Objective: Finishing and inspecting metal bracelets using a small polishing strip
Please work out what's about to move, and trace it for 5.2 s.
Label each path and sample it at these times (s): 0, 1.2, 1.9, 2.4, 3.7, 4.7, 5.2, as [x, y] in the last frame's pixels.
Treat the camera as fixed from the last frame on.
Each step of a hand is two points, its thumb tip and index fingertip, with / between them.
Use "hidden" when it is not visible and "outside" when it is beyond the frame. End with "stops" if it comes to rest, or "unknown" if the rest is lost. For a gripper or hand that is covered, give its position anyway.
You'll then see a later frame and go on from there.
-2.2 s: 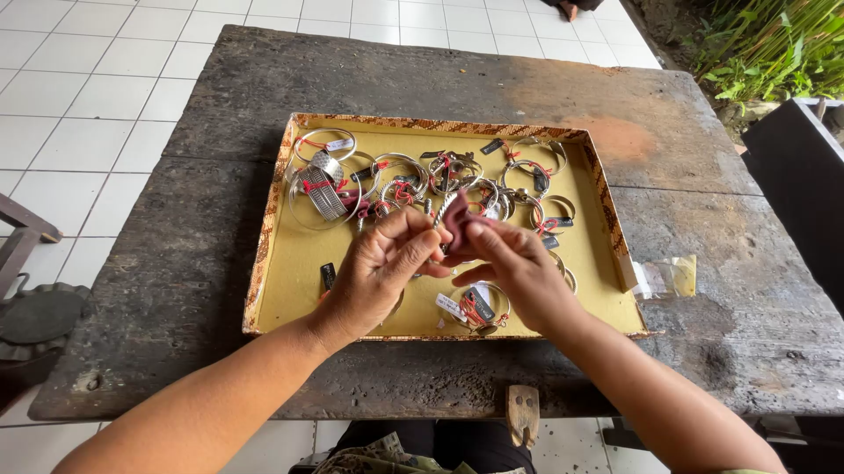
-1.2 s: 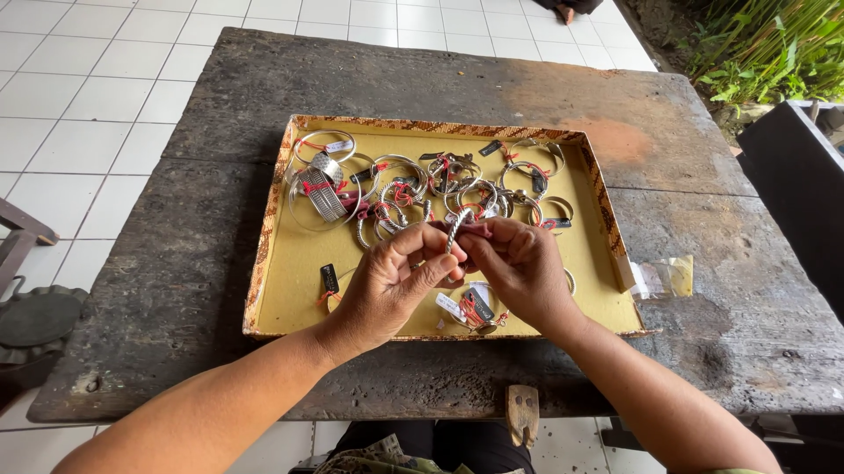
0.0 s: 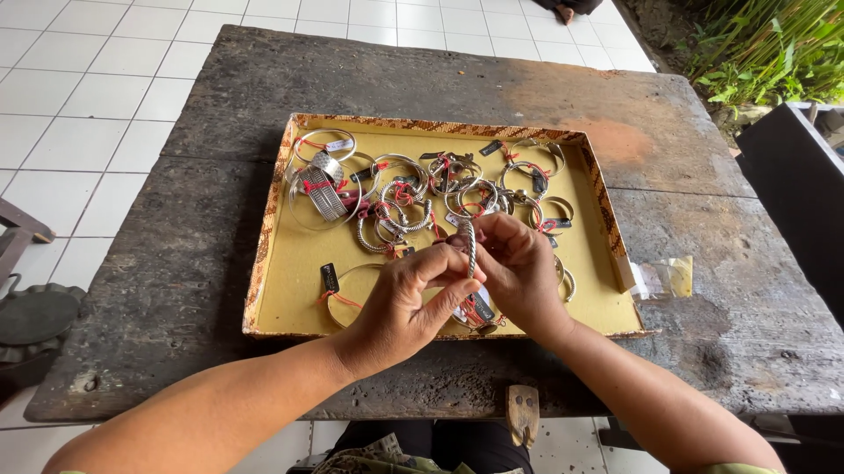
twisted silver bracelet: [470, 250] [465, 246] [452, 243] [457, 251] [457, 252] [462, 246] [454, 308]
maroon polishing cloth: [463, 238] [473, 239] [466, 248] [475, 251] [460, 238] [473, 252] [471, 326]
left hand: [477, 279]/[474, 282] [469, 278]/[473, 276] [456, 249]/[458, 250] [463, 251]/[457, 243] [466, 268]/[458, 265] [449, 257]/[455, 260] [456, 300]/[457, 303]
right hand: [452, 241]/[455, 238] [473, 236]/[475, 235] [472, 236]/[463, 230] [473, 243]/[462, 234] [466, 238]/[464, 232] [477, 245]/[475, 239] [472, 316]/[471, 328]

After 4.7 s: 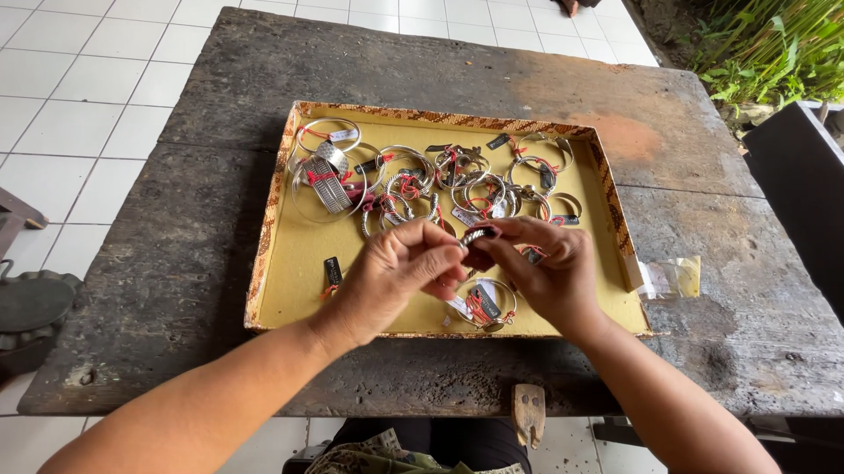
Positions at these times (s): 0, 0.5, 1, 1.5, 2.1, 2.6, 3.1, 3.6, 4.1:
twisted silver bracelet: [471, 242] [462, 306] [477, 283] [466, 296] [458, 261] [469, 249] [457, 260] [462, 276] [462, 256]
maroon polishing cloth: [481, 249] [480, 326] [501, 296] [486, 305] [462, 218] [462, 233] [462, 230] [473, 281] [479, 258]
left hand: [458, 254]/[463, 257] [463, 298]/[464, 301] [465, 281]/[471, 278] [465, 290]/[463, 295] [466, 257]/[466, 268] [471, 274]/[461, 269] [469, 261]/[464, 267] [450, 265]/[453, 274] [442, 234]/[453, 242]
right hand: [486, 242]/[484, 235] [482, 315]/[479, 328] [513, 280]/[505, 293] [476, 296]/[476, 305] [470, 238]/[453, 229] [454, 238]/[447, 234] [472, 234]/[470, 230] [488, 271]/[483, 281] [492, 243]/[479, 249]

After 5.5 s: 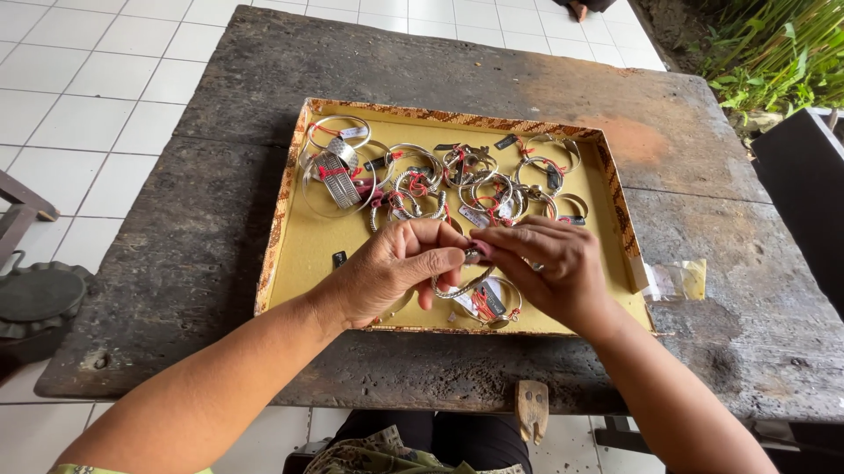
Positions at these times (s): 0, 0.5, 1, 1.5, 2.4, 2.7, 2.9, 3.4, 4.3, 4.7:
maroon polishing cloth: [481, 252] [466, 251] [477, 233] [466, 257] [482, 273] [483, 251] [459, 245] [473, 263] [476, 259] [459, 253]
left hand: [465, 254]/[472, 261] [461, 248]/[455, 245] [465, 259]/[458, 245] [458, 254]/[455, 241] [463, 258]/[467, 245] [455, 251]/[458, 240] [453, 249]/[452, 238] [449, 247]/[451, 233] [448, 246]/[449, 235] [457, 251]/[455, 241]
right hand: [484, 244]/[478, 232] [465, 260]/[458, 242] [489, 221]/[473, 230] [468, 260]/[463, 243] [466, 252]/[467, 270] [488, 219]/[475, 248] [464, 257]/[452, 234] [471, 254]/[464, 256] [478, 248]/[475, 253] [454, 264]/[445, 243]

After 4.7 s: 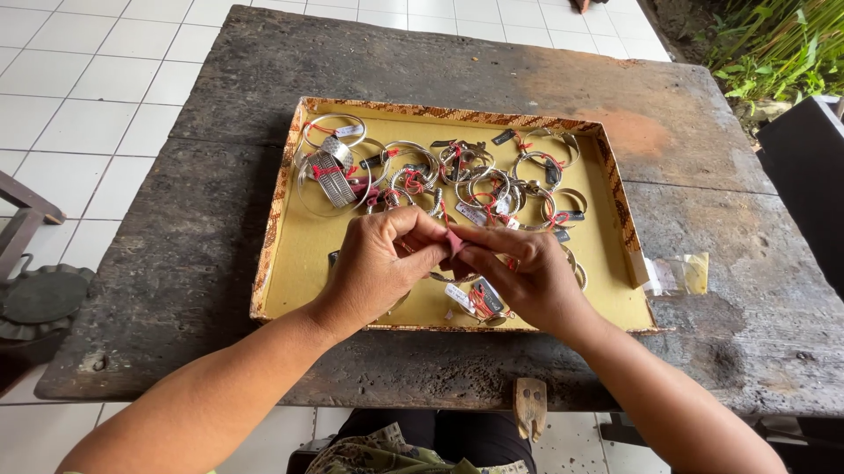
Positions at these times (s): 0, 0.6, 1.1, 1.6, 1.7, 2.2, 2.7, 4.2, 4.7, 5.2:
twisted silver bracelet: [452, 259] [456, 266] [456, 269] [454, 267] [453, 267] [455, 271] [463, 265] [455, 269] [464, 283] [461, 273]
maroon polishing cloth: [458, 250] [468, 270] [481, 253] [467, 267] [466, 266] [477, 270] [494, 244] [482, 268] [493, 287] [486, 273]
left hand: [456, 249]/[453, 238] [455, 253]/[459, 247] [454, 253]/[453, 243] [458, 254]/[459, 250] [460, 252]/[459, 249] [457, 258]/[459, 249] [459, 258]/[461, 253] [456, 249]/[457, 252] [469, 268]/[468, 268] [461, 257]/[461, 259]
right hand: [453, 262]/[443, 240] [462, 268]/[456, 262] [487, 242]/[478, 248] [467, 262]/[452, 248] [469, 270]/[449, 253] [475, 255]/[471, 264] [503, 225]/[491, 235] [472, 251]/[465, 263] [481, 267]/[482, 285] [480, 249]/[475, 270]

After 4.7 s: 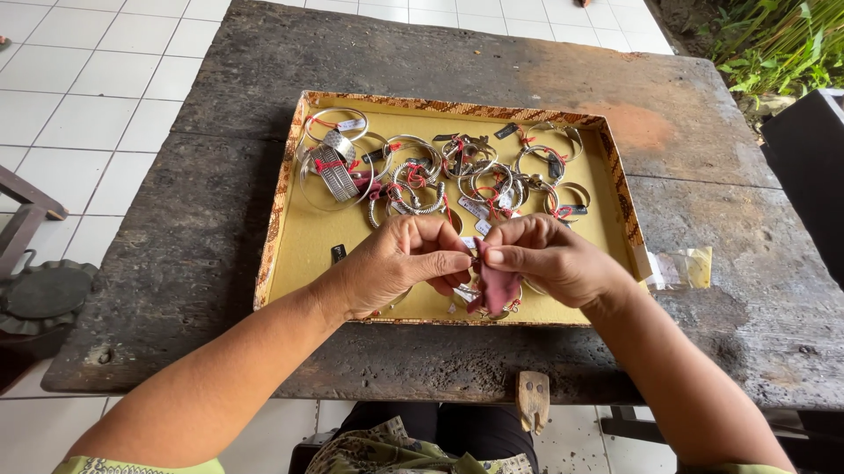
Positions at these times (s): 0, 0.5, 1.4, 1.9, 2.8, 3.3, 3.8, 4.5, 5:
twisted silver bracelet: [467, 276] [465, 267] [465, 253] [457, 250] [455, 243] [461, 251] stops
maroon polishing cloth: [496, 280] [489, 266] [487, 257] [470, 243] [474, 234] [478, 243] [476, 248] [480, 231] [474, 252]
left hand: [473, 262]/[471, 262] [464, 251]/[464, 253] [459, 238]/[460, 242] [458, 232]/[457, 237] [443, 218]/[443, 225] [452, 232]/[456, 235] [459, 239]/[460, 242] stops
right hand: [485, 260]/[486, 278] [483, 243]/[478, 263] [487, 236]/[473, 247] [462, 246]/[460, 224] [466, 241]/[466, 213] [482, 234]/[478, 231] [473, 242]/[469, 250] [478, 231]/[459, 210] [468, 242]/[459, 251]

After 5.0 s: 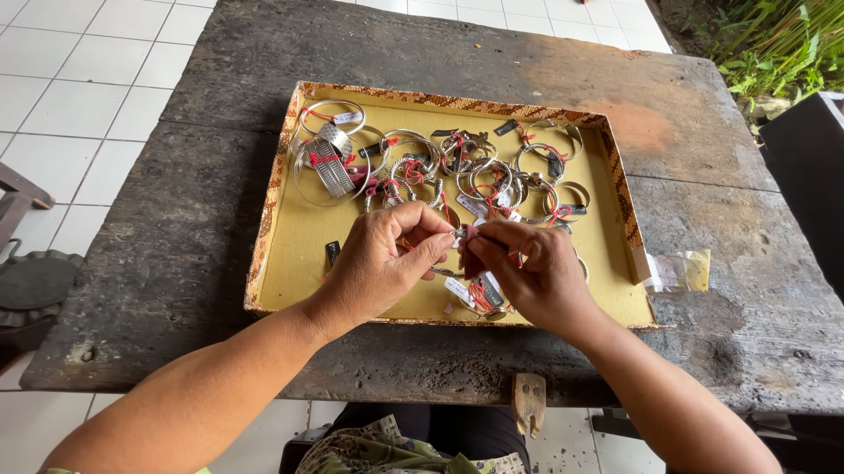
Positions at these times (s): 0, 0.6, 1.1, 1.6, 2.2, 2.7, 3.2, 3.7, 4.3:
twisted silver bracelet: [456, 254] [455, 256] [460, 258] [471, 257] [468, 248] [472, 247] [468, 254] [463, 278] [471, 241]
maroon polishing cloth: [472, 252] [472, 241] [481, 229] [480, 247] [487, 245] [489, 236] [488, 240] [474, 259] [485, 228]
left hand: [452, 239]/[454, 242] [453, 243]/[453, 249] [462, 244]/[457, 247] [464, 250]/[461, 250] [447, 232]/[469, 229] [454, 239]/[466, 246] [460, 243]/[466, 254] [470, 262]/[473, 275] [465, 248]/[475, 253]
right hand: [466, 241]/[457, 250] [463, 250]/[463, 236] [489, 215]/[461, 223] [470, 229]/[461, 247] [482, 226]/[471, 248] [478, 229]/[471, 231] [479, 231]/[480, 235] [484, 244]/[466, 240] [487, 225]/[483, 214]

